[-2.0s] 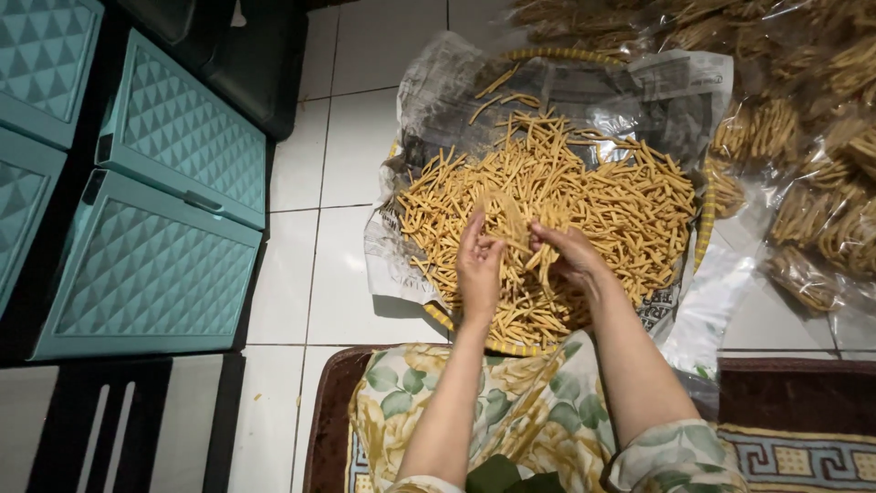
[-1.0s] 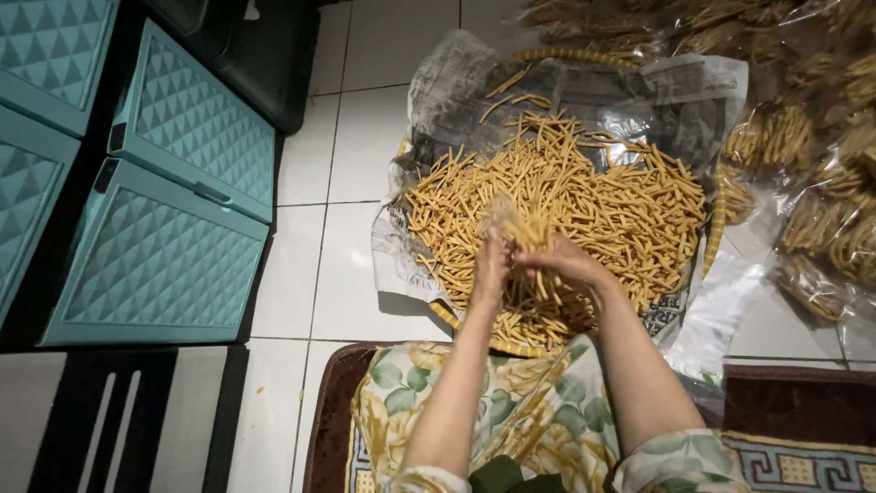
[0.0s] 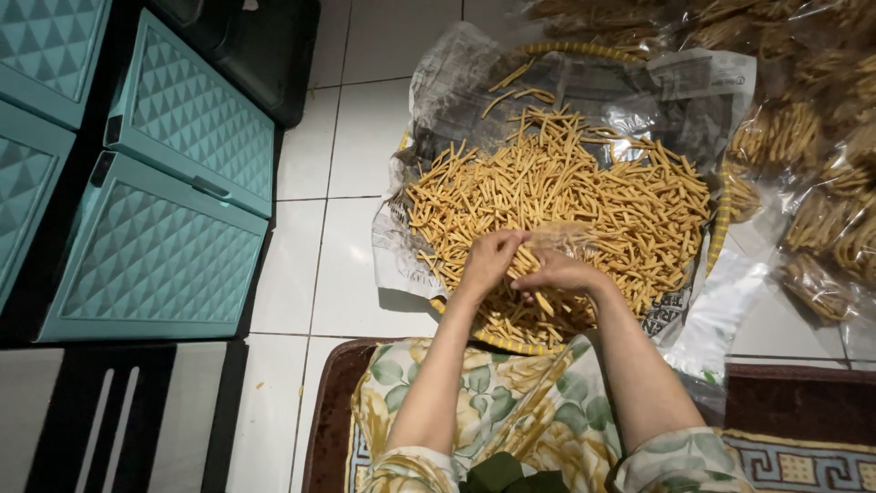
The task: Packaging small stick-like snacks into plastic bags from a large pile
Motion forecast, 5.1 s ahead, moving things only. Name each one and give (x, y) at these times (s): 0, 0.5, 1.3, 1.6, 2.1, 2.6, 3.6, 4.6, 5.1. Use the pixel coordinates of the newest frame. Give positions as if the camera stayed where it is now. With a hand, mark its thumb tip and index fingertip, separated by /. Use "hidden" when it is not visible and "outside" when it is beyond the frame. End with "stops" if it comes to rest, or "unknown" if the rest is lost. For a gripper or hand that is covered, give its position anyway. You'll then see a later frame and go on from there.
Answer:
clear plastic snack bag: (550, 241) (546, 227) (556, 235) (542, 214) (546, 224) (553, 233) (568, 238) (557, 238) (499, 237)
handful of yellow snack sticks: (530, 273) (524, 273) (533, 294) (518, 273) (539, 290) (548, 310) (550, 296) (536, 283) (519, 282)
left hand: (519, 236)/(531, 238) (516, 236)/(525, 218) (535, 250)/(549, 242) (489, 220)/(511, 212) (529, 245)/(545, 239) (534, 258)/(562, 256) (539, 247)/(560, 254) (529, 245)/(535, 236) (499, 242)/(507, 227)
right hand: (521, 282)/(524, 262) (510, 290)/(520, 259) (513, 288)/(512, 275) (516, 284)/(516, 269) (519, 284)/(524, 265) (545, 344)/(539, 323) (527, 325)/(529, 317) (529, 307)/(527, 278) (509, 304)/(501, 278)

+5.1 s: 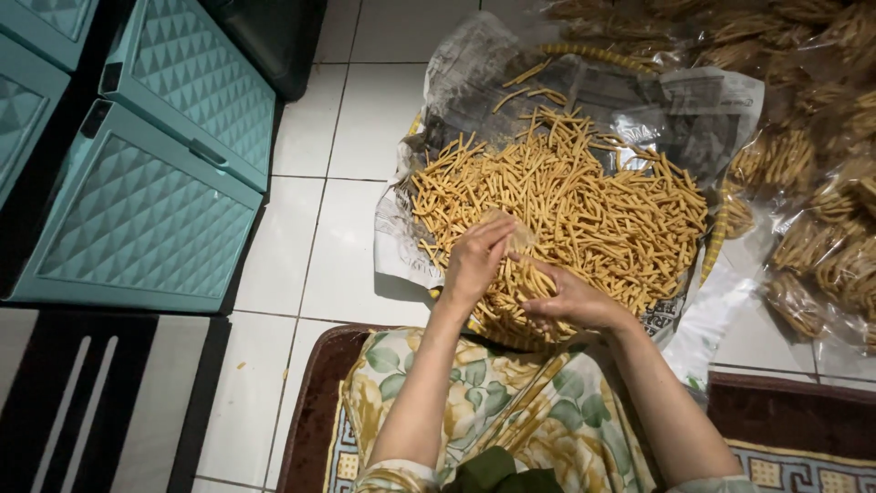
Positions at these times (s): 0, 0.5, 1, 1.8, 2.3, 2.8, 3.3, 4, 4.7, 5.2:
clear plastic snack bag: (512, 236) (515, 240) (521, 236) (527, 235) (530, 232) (524, 230) (522, 232) (521, 239) (517, 248) (515, 237)
handful of yellow snack sticks: (531, 282) (542, 278) (551, 291) (546, 279) (544, 274) (539, 269) (538, 269) (536, 268) (549, 296) (544, 285)
left hand: (511, 241)/(521, 226) (517, 261)/(536, 238) (519, 272)/(552, 247) (517, 256)/(530, 243) (528, 271)/(547, 246) (530, 267)/(549, 247) (516, 268)/(535, 252) (521, 279)/(540, 260) (513, 279)/(534, 260) (502, 277)/(518, 248)
right hand: (521, 303)/(512, 277) (531, 287)/(526, 274) (535, 291)/(533, 279) (523, 280)/(522, 264) (519, 284)/(530, 238) (504, 293)/(527, 230) (517, 298)/(536, 225) (527, 300)/(530, 249) (528, 281)/(525, 281) (536, 273)/(534, 278)

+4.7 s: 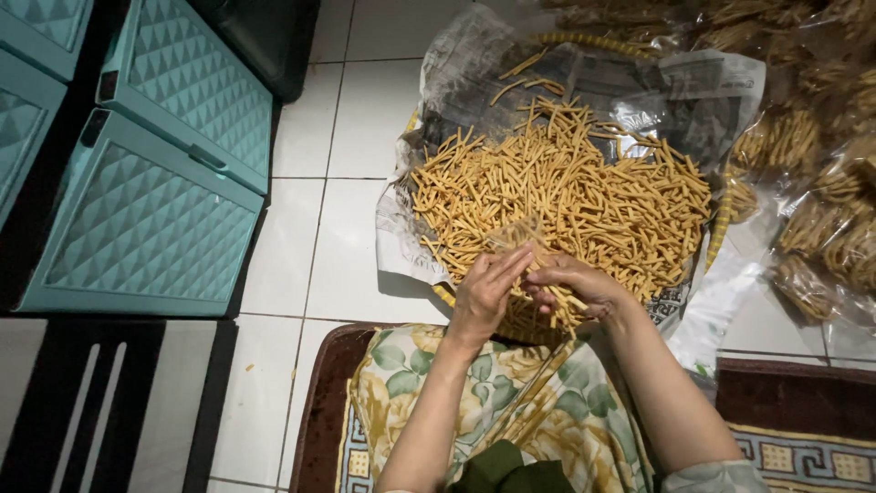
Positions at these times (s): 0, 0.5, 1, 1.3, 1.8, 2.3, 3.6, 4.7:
clear plastic snack bag: (517, 242) (514, 232) (512, 239) (506, 232) (506, 222) (492, 221) (423, 254) (465, 257)
handful of yellow snack sticks: (552, 290) (547, 279) (533, 268) (524, 255) hidden hidden hidden hidden
left hand: (514, 274)/(535, 254) (504, 273)/(518, 243) (518, 284)/(534, 263) (512, 267)/(527, 240) (498, 236)/(505, 205) (489, 217)/(480, 178) (447, 275)/(450, 263) (479, 268)/(477, 256)
right hand: (530, 276)/(527, 276) (537, 268)/(536, 272) (506, 296)/(518, 243) (511, 286)/(519, 211) (544, 190)/(554, 171) (509, 241)/(512, 237) (531, 226)/(546, 217) (564, 257)/(576, 254)

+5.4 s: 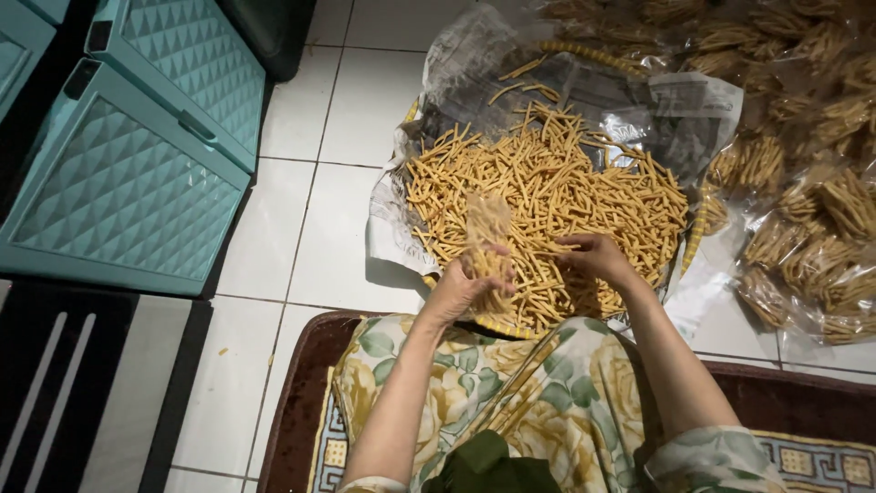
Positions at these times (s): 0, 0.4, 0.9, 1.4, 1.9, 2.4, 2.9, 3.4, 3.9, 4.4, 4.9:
clear plastic snack bag: (487, 244) (502, 251) (527, 263) (537, 270) (539, 291) (530, 301) (520, 292) (509, 285) (512, 272) (524, 244) (496, 225)
small bunch of yellow snack sticks: (556, 248) (566, 241) (608, 230) (568, 265) (553, 289) hidden hidden hidden hidden hidden hidden
left hand: (507, 284)/(504, 251) (512, 300)/(506, 263) (529, 305)/(520, 261) (530, 292)/(524, 260) (534, 337)/(534, 284) (540, 307)/(538, 298) (536, 289)/(542, 277) (525, 274)/(529, 268) (529, 284)/(533, 257) (509, 302)/(508, 259) (494, 291)/(488, 248)
right hand: (561, 265)/(558, 243) (582, 254)/(581, 238) (622, 242)/(613, 222) (596, 273)/(575, 261) (580, 288)/(562, 284) (573, 274)/(557, 279) (556, 274)/(536, 277) (549, 254)/(538, 249) (554, 261)/(541, 239) (579, 191)/(583, 181) (533, 268)/(537, 266)

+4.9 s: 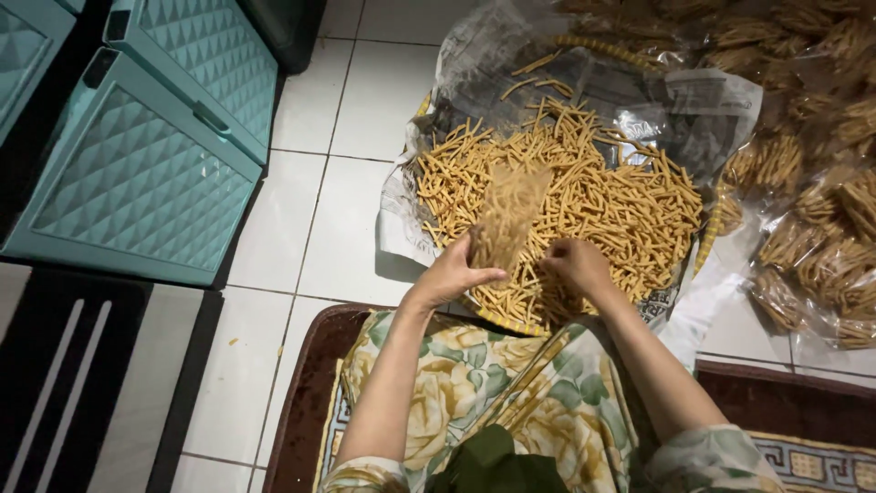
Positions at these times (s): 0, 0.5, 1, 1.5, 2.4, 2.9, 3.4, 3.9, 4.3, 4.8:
clear plastic snack bag: (508, 219) (531, 234) (532, 254) (531, 264) (533, 270) (519, 260) (458, 222) (458, 216) (522, 240) (541, 257)
pinch of yellow snack sticks: (542, 260) (635, 171) (555, 238) (548, 254) hidden hidden hidden hidden hidden hidden
pinch of yellow snack sticks: hidden hidden hidden hidden hidden hidden hidden (578, 251) (606, 206) (573, 225)
left hand: (505, 286)/(499, 242) (518, 289)/(514, 234) (519, 306)/(526, 258) (524, 309)/(532, 260) (536, 316)/(536, 262) (521, 295)/(524, 263) (456, 236)/(476, 237) (463, 228)/(480, 216) (515, 280)/(523, 236) (527, 299)/(540, 247)
right hand: (543, 264)/(547, 262) (665, 161)/(674, 151) (575, 221)/(564, 230) (569, 242)/(565, 244) (543, 256)/(536, 253) (547, 238)/(542, 238) (568, 262)/(572, 254) (585, 252)/(578, 244) (628, 206)/(624, 204) (602, 207)/(597, 211)

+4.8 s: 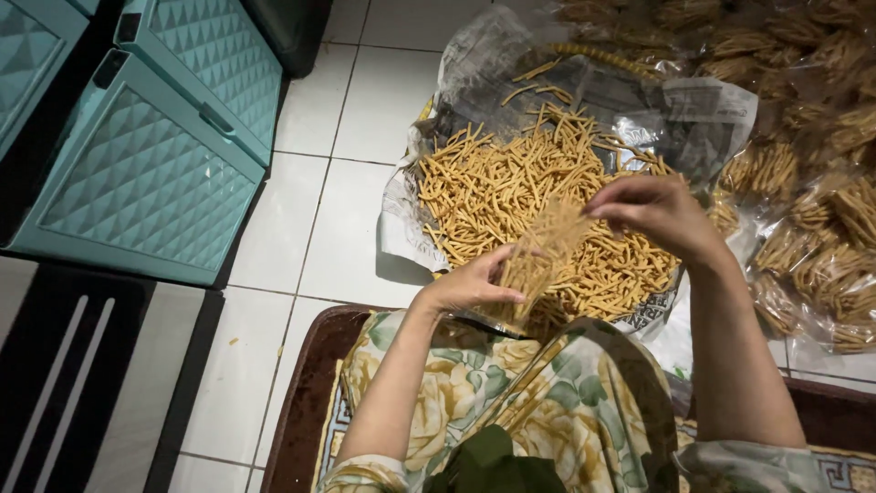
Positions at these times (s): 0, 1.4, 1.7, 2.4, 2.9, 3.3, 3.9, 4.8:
clear plastic snack bag: (539, 260) (479, 242) (480, 241) (500, 252) (526, 263) (522, 280) (510, 289) (515, 241)
pinch of yellow snack sticks: hidden hidden hidden (582, 234) (607, 195) (541, 255) hidden hidden
left hand: (526, 301)/(538, 250) (495, 248)/(493, 231) (491, 247)/(486, 228) (507, 264)/(514, 249) (528, 297)/(524, 242) (529, 291)/(533, 258) (525, 298)/(531, 263) (515, 297)/(502, 283)
right hand: (599, 211)/(594, 215) (547, 261)/(549, 250) (540, 263)/(542, 254) (587, 237)/(590, 227) (642, 198)/(634, 187) (571, 236)/(555, 243) (539, 260)/(537, 264) (601, 182)/(602, 167)

